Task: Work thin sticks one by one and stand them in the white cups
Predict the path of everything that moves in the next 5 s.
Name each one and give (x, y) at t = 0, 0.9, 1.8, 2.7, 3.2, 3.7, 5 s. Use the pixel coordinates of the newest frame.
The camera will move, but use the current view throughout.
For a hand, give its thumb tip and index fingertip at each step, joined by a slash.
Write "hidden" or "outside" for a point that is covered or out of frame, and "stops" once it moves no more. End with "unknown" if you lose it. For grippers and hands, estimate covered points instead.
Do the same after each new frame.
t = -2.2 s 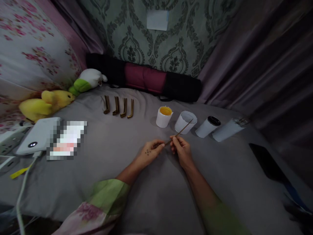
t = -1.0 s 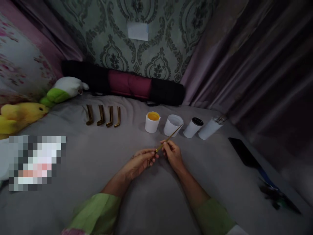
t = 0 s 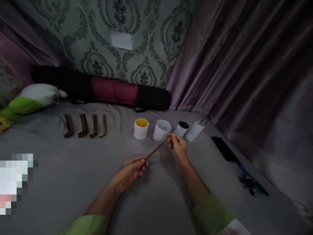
thin gold long-handled spoon: (157, 148) (160, 148) (195, 132) (223, 115) (221, 114) (215, 115) (208, 119)
right hand: (174, 135)/(169, 135) (177, 135)/(173, 137) (216, 122)/(211, 125) (250, 105)/(241, 107) (244, 101)/(237, 103) (231, 103)/(224, 105) (214, 114)/(210, 115)

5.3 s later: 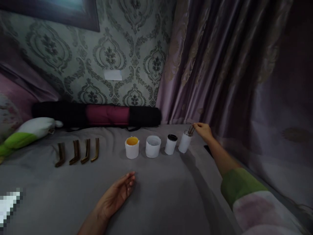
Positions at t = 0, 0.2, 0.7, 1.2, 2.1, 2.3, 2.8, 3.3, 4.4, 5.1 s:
left hand: (131, 177)/(134, 173) (131, 176)/(134, 173) (131, 176)/(135, 173) (131, 175)/(134, 172) (131, 174)/(134, 171) (130, 172)/(134, 171) (127, 171)/(132, 171) (124, 169)/(129, 168) (95, 161)/(94, 161) (95, 156)/(96, 154)
right hand: (195, 124)/(192, 125) (195, 124)/(193, 125) (194, 128)/(193, 128) (192, 127)/(191, 128) (200, 125)/(197, 128) (204, 127)/(201, 129) (156, 156)/(156, 160) (140, 167)/(139, 174) stops

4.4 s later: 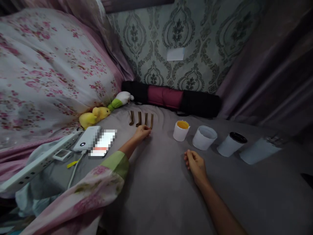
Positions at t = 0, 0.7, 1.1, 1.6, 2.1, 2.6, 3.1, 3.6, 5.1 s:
left hand: (152, 131)/(151, 131) (152, 128)/(152, 126) (151, 129)/(151, 127) (150, 129)/(151, 128) (150, 129)/(151, 128) (151, 128)/(152, 128) (150, 128)/(152, 127) (151, 128)/(152, 127) (166, 141)/(167, 139)

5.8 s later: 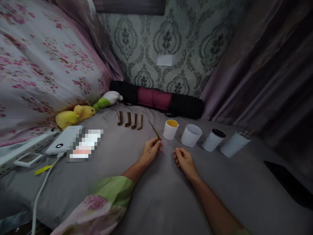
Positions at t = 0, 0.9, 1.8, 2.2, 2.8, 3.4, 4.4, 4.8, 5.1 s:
thin gold long-handled spoon: (155, 130) (171, 128) (179, 142) (182, 144) (183, 145) (184, 146) (188, 146) (188, 148) (186, 153)
left hand: (161, 141)/(163, 140) (165, 148)/(171, 145) (165, 153)/(172, 149) (165, 156)/(172, 152) (166, 156)/(171, 153) (167, 153)/(171, 151) (171, 152)/(173, 152) (171, 154)/(173, 154) (171, 155)/(173, 156)
right hand: (176, 149)/(174, 153) (179, 148)/(175, 150) (180, 148)/(177, 146) (180, 149)/(177, 146) (180, 148)/(177, 146) (180, 148)/(177, 147) (182, 148)/(179, 147) (185, 148)/(181, 148) (204, 146)/(198, 146)

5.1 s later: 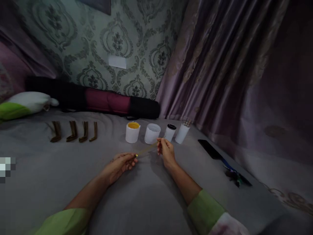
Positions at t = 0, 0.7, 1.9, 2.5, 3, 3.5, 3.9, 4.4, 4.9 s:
thin gold long-handled spoon: (149, 149) (150, 148) (196, 126) (202, 118) (197, 120) (193, 121) (191, 123) stops
left hand: (136, 155)/(137, 156) (135, 154)/(137, 154) (130, 154)/(133, 151) stops
right hand: (162, 138)/(158, 140) (167, 136)/(164, 138) (215, 119)/(212, 120) (222, 110)/(216, 111) unknown

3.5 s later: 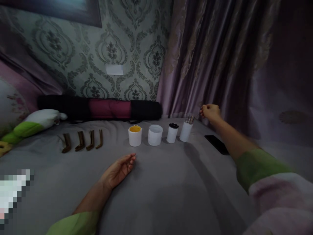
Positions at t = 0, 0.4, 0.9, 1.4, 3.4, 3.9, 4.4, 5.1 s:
left hand: (132, 157)/(135, 154) (132, 157)/(135, 154) (132, 157)/(135, 154) (132, 157)/(135, 154) (129, 155)/(132, 154) (129, 155)/(132, 154) (130, 155)/(133, 154) (124, 148)/(125, 148)
right hand: (203, 106)/(200, 108) (197, 112)/(194, 115) (195, 115)/(193, 118) (195, 117)/(193, 120) (179, 133)/(179, 134) (149, 149)/(149, 153) stops

